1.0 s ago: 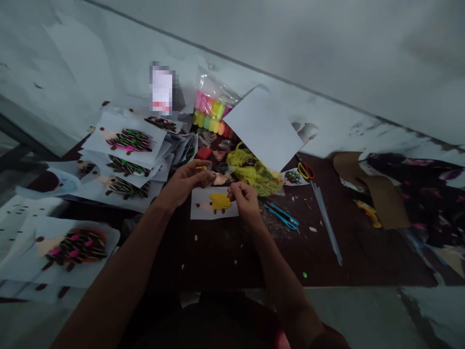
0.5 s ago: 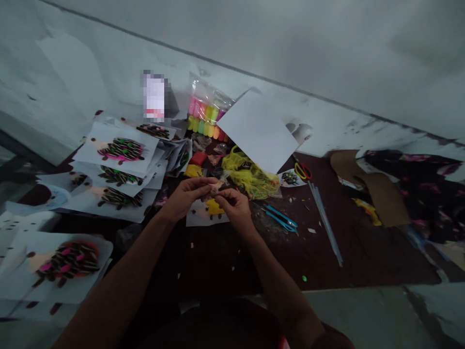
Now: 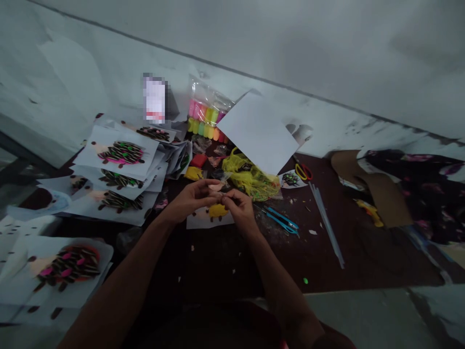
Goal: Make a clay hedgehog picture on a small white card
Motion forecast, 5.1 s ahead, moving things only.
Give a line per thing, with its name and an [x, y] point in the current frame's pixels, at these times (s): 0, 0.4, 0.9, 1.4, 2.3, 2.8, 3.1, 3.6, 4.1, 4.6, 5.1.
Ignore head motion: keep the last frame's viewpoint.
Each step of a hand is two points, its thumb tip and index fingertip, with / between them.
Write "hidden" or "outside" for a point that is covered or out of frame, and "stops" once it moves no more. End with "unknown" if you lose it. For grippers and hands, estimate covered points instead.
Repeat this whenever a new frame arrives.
thin dark brown clay strip: [219, 194] [221, 193] [218, 194] [216, 195] [214, 196] [216, 196] [215, 196] [208, 186] [208, 183] [219, 194] [214, 197]
left hand: [219, 198]/[221, 184] [221, 208]/[225, 188] [216, 195]/[216, 177] [218, 192]/[215, 181] [219, 196]/[218, 184] [218, 198]/[218, 186] [217, 197]/[216, 185] [213, 190]/[211, 183] [211, 187]/[209, 178] [218, 200]/[217, 193] [216, 196]/[217, 192]
right hand: [222, 197]/[223, 203] [225, 195]/[226, 201] [223, 193]/[219, 198] [216, 200]/[216, 200] [216, 200]/[213, 199] [216, 200]/[212, 199] [217, 199]/[212, 198] [231, 193]/[228, 195] [228, 195]/[225, 194] [223, 194]/[223, 201] [214, 200]/[215, 201]

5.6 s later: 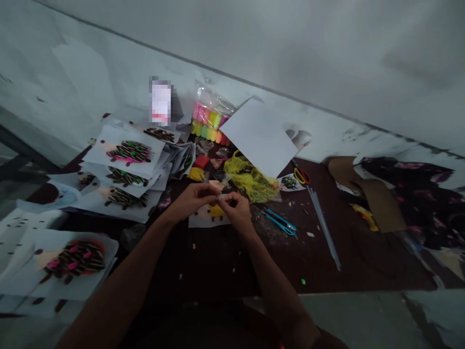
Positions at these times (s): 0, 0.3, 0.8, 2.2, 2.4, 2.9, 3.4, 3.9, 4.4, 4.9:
thin dark brown clay strip: [219, 196] [218, 196] [215, 193] [208, 187] [206, 181] hidden hidden hidden hidden hidden
left hand: [218, 198]/[219, 195] [220, 202]/[222, 196] [209, 193]/[211, 192] [210, 186]/[209, 188] [210, 184]/[207, 178] [195, 179]/[198, 181] [192, 185]/[192, 183] [197, 178]/[195, 186] [184, 176]/[187, 172] [199, 180]/[205, 173]
right hand: [217, 197]/[222, 203] [217, 199]/[221, 204] [211, 203]/[210, 202] [225, 196]/[222, 191] [227, 195]/[227, 198] [230, 195]/[230, 193] [239, 193]/[241, 194] [238, 197]/[238, 197] [242, 196]/[242, 196] [237, 195]/[236, 203]

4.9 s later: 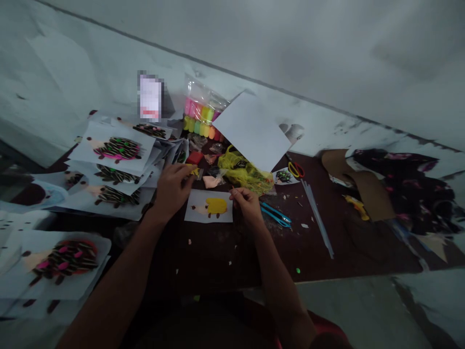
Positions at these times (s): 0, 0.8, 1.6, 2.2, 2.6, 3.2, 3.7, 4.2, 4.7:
left hand: [193, 175]/[199, 169] [211, 181]/[207, 194] [209, 181]/[210, 194] [203, 190]/[207, 192] [198, 191]/[205, 192] stops
right hand: [232, 189]/[231, 197] [244, 191]/[242, 187] [222, 192]/[223, 192] [234, 211]/[231, 210] [231, 211]/[226, 210] stops

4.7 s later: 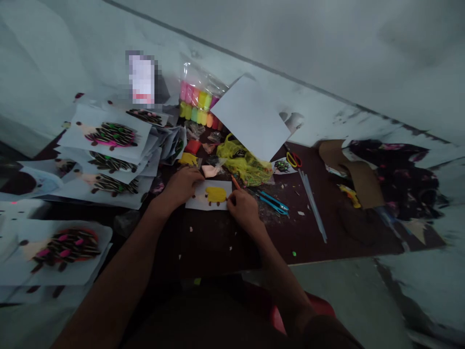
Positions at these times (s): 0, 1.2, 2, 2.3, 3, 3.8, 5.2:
left hand: [196, 181]/[205, 182] [190, 167]/[194, 166] [187, 163]/[192, 162] [197, 178]/[208, 178] [194, 180]/[202, 182] [195, 174]/[203, 171] [196, 183]/[204, 183]
right hand: [230, 200]/[229, 201] [228, 194]/[226, 197] [180, 219]/[179, 219] [236, 200]/[231, 200] [249, 204]/[245, 205] [246, 193]/[244, 195] [207, 199]/[202, 191]

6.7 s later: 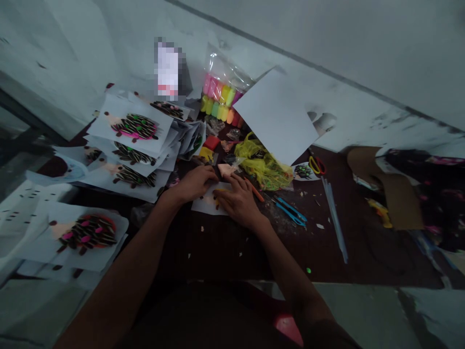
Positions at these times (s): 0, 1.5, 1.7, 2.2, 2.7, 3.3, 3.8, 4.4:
left hand: [212, 181]/[219, 183] [212, 181]/[219, 183] [213, 181]/[218, 183] [211, 181]/[218, 184] [211, 182]/[218, 184] [210, 178]/[217, 178] [212, 172]/[216, 173] [206, 171]/[213, 173]
right hand: [219, 198]/[214, 194] [221, 196]/[216, 190] [220, 197]/[215, 191] [220, 198]/[214, 192] [218, 199]/[213, 195] [250, 191]/[253, 195] [263, 200]/[264, 211] [265, 204]/[265, 206]

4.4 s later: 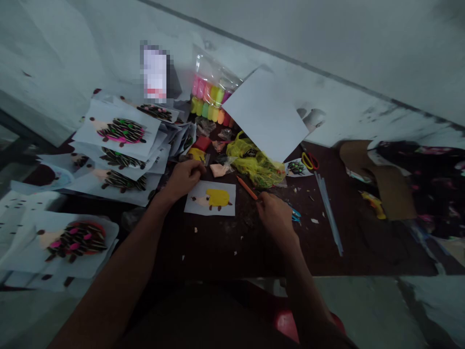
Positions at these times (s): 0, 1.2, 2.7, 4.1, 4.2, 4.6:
yellow clay lump: [197, 154] [197, 154] [194, 154] [207, 175] stops
left hand: [197, 172]/[205, 173] [203, 181]/[211, 179] [194, 168]/[201, 164] [216, 175]/[217, 170] stops
right hand: [258, 202]/[258, 203] [216, 201]/[212, 193] [203, 160]/[201, 162] [217, 179]/[222, 181] [219, 177]/[224, 179] [220, 179]/[221, 184]

